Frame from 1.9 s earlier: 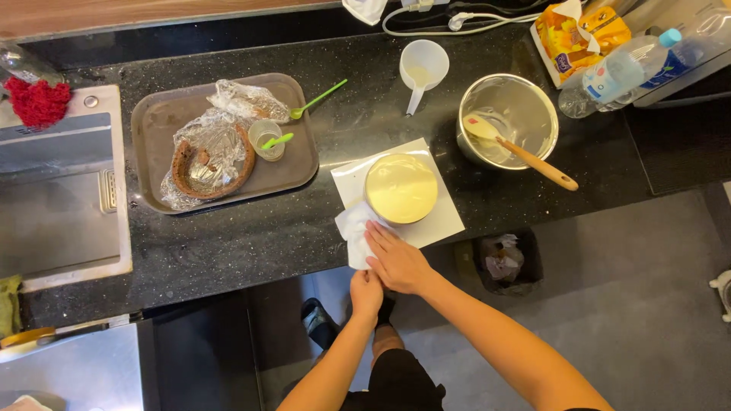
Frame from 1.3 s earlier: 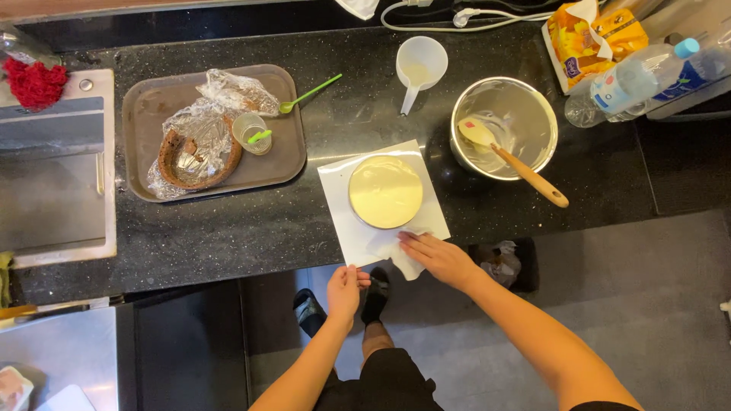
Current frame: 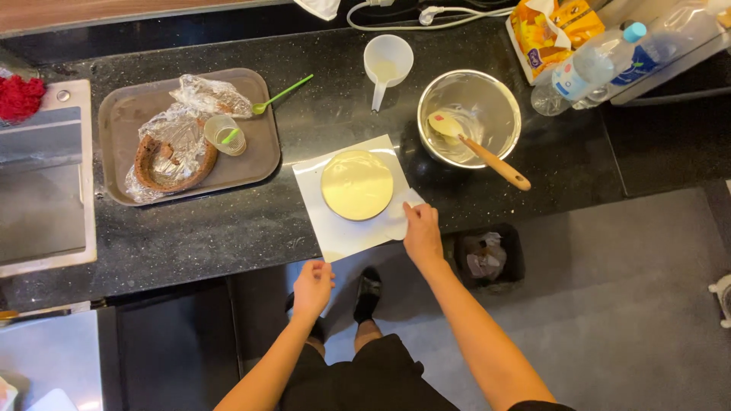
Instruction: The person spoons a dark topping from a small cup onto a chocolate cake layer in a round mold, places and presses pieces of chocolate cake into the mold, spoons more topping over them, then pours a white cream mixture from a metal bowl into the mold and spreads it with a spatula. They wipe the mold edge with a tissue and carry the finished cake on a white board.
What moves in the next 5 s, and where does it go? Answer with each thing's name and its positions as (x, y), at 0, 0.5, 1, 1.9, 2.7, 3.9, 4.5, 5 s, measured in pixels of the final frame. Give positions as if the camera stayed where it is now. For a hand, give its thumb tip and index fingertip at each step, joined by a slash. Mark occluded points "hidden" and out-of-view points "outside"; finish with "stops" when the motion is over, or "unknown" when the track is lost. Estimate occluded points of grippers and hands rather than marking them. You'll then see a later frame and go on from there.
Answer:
white paper tissue: (403, 217) (343, 242) (306, 246) (321, 242) (333, 230) (328, 224) (309, 173) (310, 164)
left hand: (329, 267)/(326, 270) (324, 272)/(324, 271) (281, 271)/(284, 265) (289, 242)/(287, 226) (282, 257)/(286, 252) (318, 227)/(316, 216) (304, 171)/(300, 158) (309, 157)/(309, 153)
right hand: (411, 221)/(403, 206) (340, 243)/(341, 235) (304, 249)/(304, 245) (328, 255)/(322, 244) (320, 233)/(320, 228) (339, 242)/(344, 236) stops

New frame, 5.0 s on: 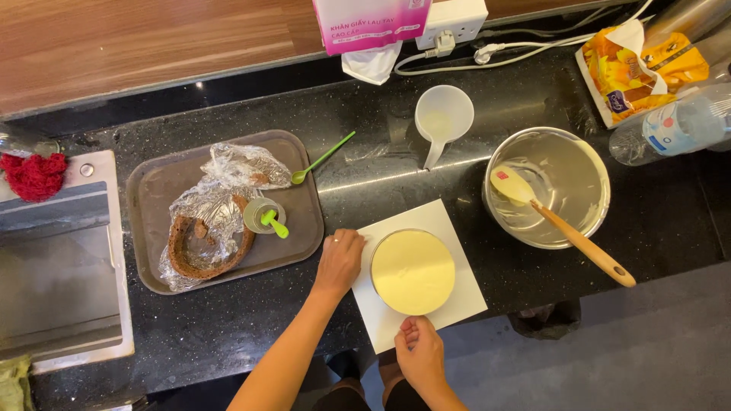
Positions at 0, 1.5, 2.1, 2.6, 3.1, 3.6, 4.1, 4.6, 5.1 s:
white paper tissue: (359, 237) (276, 254) stops
square white cake board: (412, 274) (412, 290) (412, 290) (417, 292) (406, 300) (395, 348) (400, 350) (402, 343) (404, 343)
round mold with cream-topped cake: (412, 272) (415, 282) (411, 278) (408, 271) (400, 276) (392, 324) (400, 326) (402, 320) (404, 319)
left hand: (364, 243)/(363, 238) (355, 293)/(360, 285) (352, 289)/(370, 286) (360, 332)/(356, 336) (358, 350)/(355, 346) (346, 388)/(341, 374) (359, 392)/(349, 370) (366, 386)/(355, 363) (367, 390)/(356, 366)
right hand: (400, 338)/(403, 330) (478, 273)/(466, 265) (469, 268)/(453, 265) (475, 312)/(480, 299) (464, 318)/(471, 308) (459, 354)/(454, 350) (464, 352)/(452, 365) (465, 342)/(451, 354) (468, 340)/(453, 359)

